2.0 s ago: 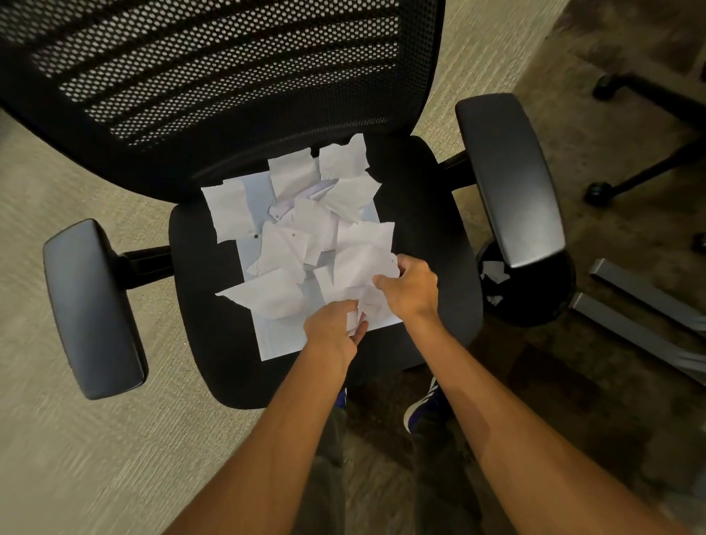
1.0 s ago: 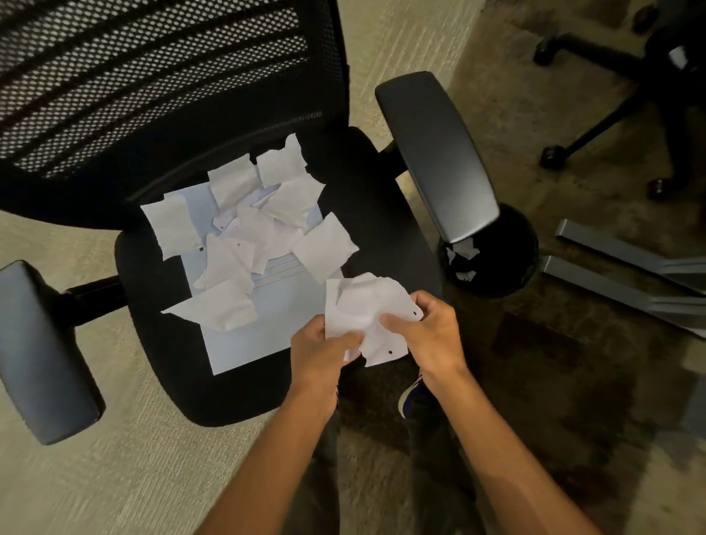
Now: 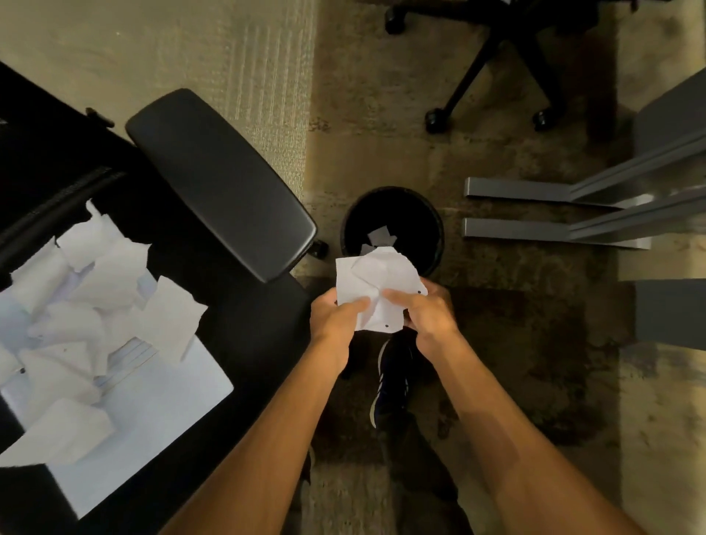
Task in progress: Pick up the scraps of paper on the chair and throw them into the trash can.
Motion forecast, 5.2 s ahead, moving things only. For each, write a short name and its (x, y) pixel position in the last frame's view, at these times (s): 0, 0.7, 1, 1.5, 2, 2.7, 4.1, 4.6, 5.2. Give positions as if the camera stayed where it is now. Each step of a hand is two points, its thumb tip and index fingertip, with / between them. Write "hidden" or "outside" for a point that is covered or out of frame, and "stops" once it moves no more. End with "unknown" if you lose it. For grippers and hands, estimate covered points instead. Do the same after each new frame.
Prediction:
bunch of white paper scraps: (378, 286) (396, 253) (392, 250) (389, 241) stops
bunch of white paper scraps: (57, 408) (57, 408) (57, 408) (57, 408) (57, 408) (57, 408) (89, 377) (76, 398) (123, 395)
left hand: (367, 299)/(358, 286) (382, 256)/(374, 253) (379, 247)/(372, 249) (375, 218)/(380, 237) (382, 249)/(386, 250) (179, 328)/(194, 317) (66, 401)/(48, 391) (41, 424)/(30, 423) (54, 417)/(56, 422)
right hand: (382, 292)/(393, 273) (405, 258)/(417, 258) (402, 257)/(411, 254) (416, 251)/(414, 252) (405, 258)/(401, 253) (254, 328)/(245, 326) (65, 411)/(95, 381) (46, 424)/(84, 379) (93, 424)/(101, 411)

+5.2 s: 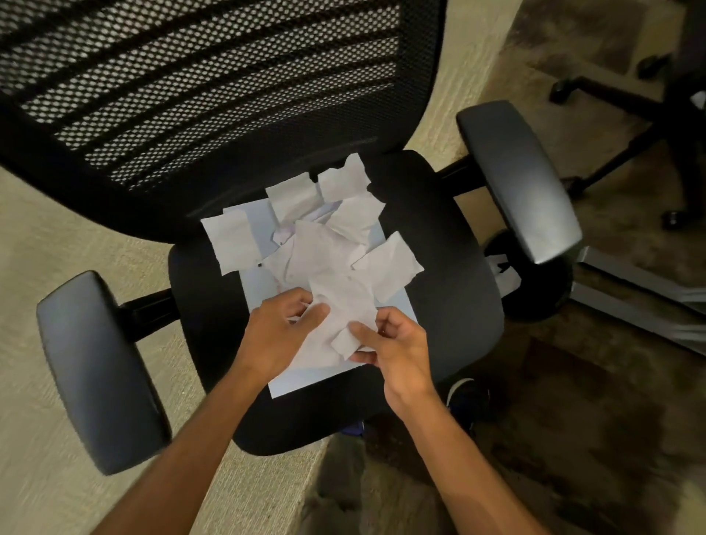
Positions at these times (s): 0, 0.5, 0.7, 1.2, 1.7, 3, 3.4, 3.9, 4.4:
bunch of white paper scraps: (336, 314) (437, 306) (480, 308) (527, 300) (534, 284) (506, 280) stops
left hand: (324, 307)/(320, 312) (444, 296)/(439, 299) (493, 306)/(490, 303) (550, 298)/(541, 298) (544, 282)/(546, 279) (559, 270)/(547, 262) (574, 286)/(573, 284) (433, 285)/(442, 280) (327, 261)/(291, 242)
right hand: (351, 324)/(355, 317) (470, 322)/(475, 318) (517, 325)/(520, 321) (573, 317)/(582, 317) (568, 297)/(576, 302) (564, 294)/(560, 291) (598, 296)/(586, 292) (494, 290)/(487, 286) (397, 261)/(422, 231)

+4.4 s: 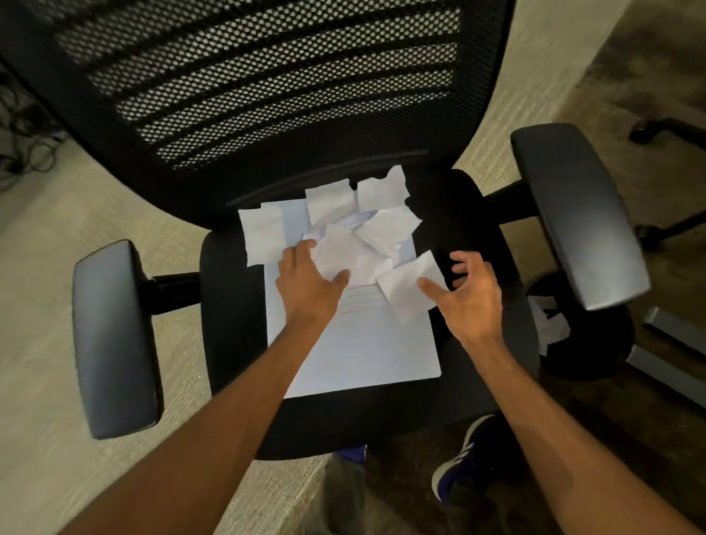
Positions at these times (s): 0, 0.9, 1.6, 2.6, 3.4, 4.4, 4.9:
bunch of white paper scraps: (347, 256) (377, 286) (454, 333) (608, 347) (564, 331) (546, 319) (546, 319)
left hand: (347, 269)/(315, 244) (337, 281)/(321, 271) (464, 338)/(439, 298) (618, 336)/(618, 327) (580, 311)/(551, 298) (613, 312)/(598, 317) (382, 278)/(382, 275)
right hand: (421, 280)/(454, 254) (424, 299)/(432, 292) (476, 324)/(474, 301) (634, 351)/(643, 349) (586, 346)/(580, 348) (594, 356)/(584, 349) (492, 305)/(484, 304)

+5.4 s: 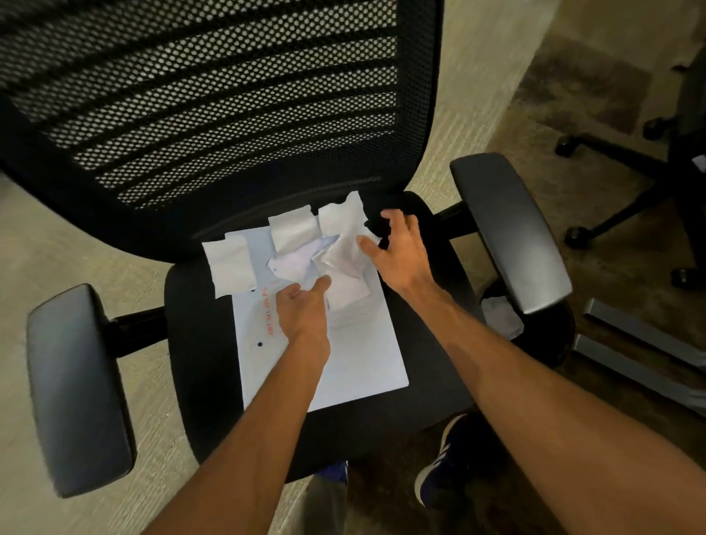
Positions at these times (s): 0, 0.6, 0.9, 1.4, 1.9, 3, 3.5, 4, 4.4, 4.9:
bunch of white paper scraps: (345, 248) (349, 243) (350, 263) (363, 312) (417, 354) (545, 337) (519, 330) (506, 319) stops
left hand: (327, 274)/(301, 283) (340, 248)/(326, 259) (352, 274)/(340, 266) (362, 311)/(350, 293) (440, 351)/(424, 332) (556, 330)/(556, 319) (518, 325)/(522, 314) (531, 318)/(505, 301) (552, 321)/(540, 314) (504, 325)/(507, 313)
right hand: (359, 237)/(382, 212) (354, 246)/(364, 224) (354, 265)/(367, 242) (374, 321)/(384, 296) (437, 383)/(444, 351) (576, 337)/(585, 337) (541, 336)/(543, 335) (542, 341)/(536, 345) (566, 340)/(561, 335) (523, 344)/(514, 339)

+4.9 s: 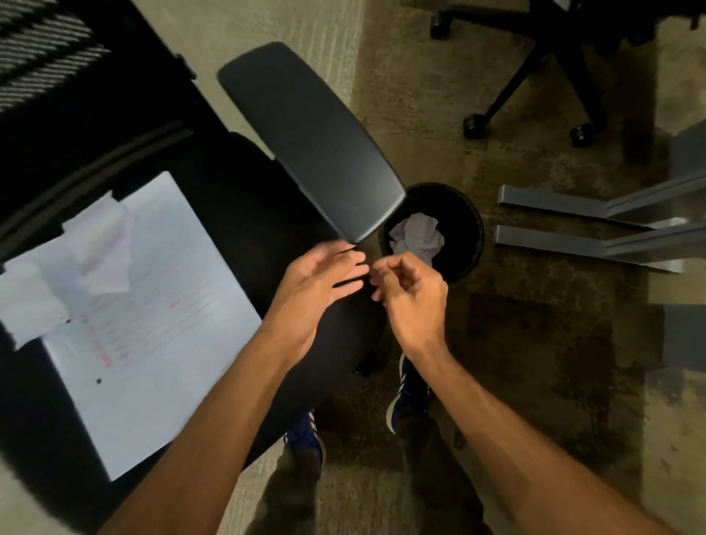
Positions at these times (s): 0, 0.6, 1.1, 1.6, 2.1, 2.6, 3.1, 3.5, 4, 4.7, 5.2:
bunch of white paper scraps: (99, 243) (99, 243) (99, 243) (86, 259) (85, 262) (115, 265) (221, 283) (356, 272) (435, 231) (423, 242) (419, 234)
left hand: (349, 260)/(356, 243) (60, 323)/(46, 308) (25, 299)/outside (21, 307)/outside (26, 294)/(5, 280) (40, 298)/(28, 293) (186, 304)/(174, 281) (342, 289)/(318, 253) (421, 238)/(420, 214) (411, 246)/(407, 233) (416, 221)/(405, 232)
right hand: (387, 271)/(376, 269) (176, 280)/(167, 280) (84, 215)/(135, 223) (74, 226)/(118, 221) (63, 245)/(83, 238) (82, 272)/(105, 249) (201, 303)/(210, 285) (357, 282)/(368, 264) (448, 237)/(465, 229) (447, 247)/(452, 242) (444, 238)/(448, 247)

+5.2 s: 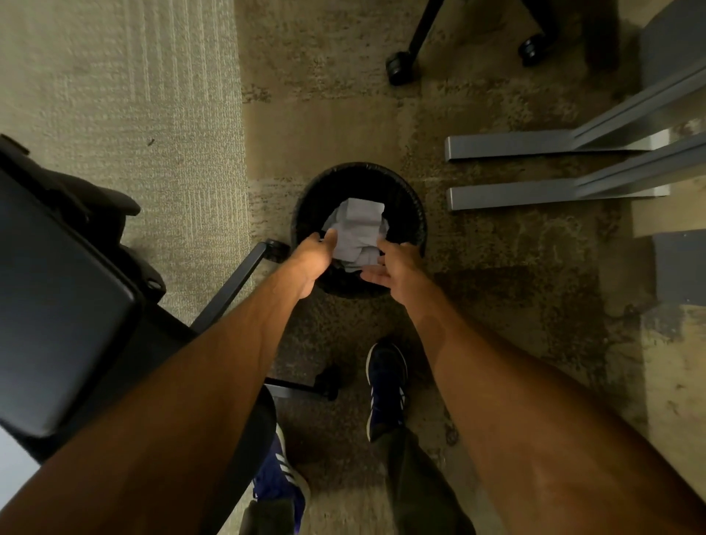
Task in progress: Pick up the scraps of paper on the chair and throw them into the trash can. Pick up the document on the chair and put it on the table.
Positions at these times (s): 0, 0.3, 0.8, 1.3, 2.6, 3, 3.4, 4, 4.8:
pale blue document with red print: (13, 469) (13, 469) (13, 469) (13, 469) outside outside hidden hidden hidden
left hand: (333, 227)/(328, 238) (338, 235)/(344, 236) (301, 279)/(311, 253) (42, 439)/(34, 410) outside outside unknown
right hand: (375, 239)/(387, 244) (384, 236)/(379, 237) (356, 259)/(342, 254) (173, 392)/(153, 403) outside outside unknown

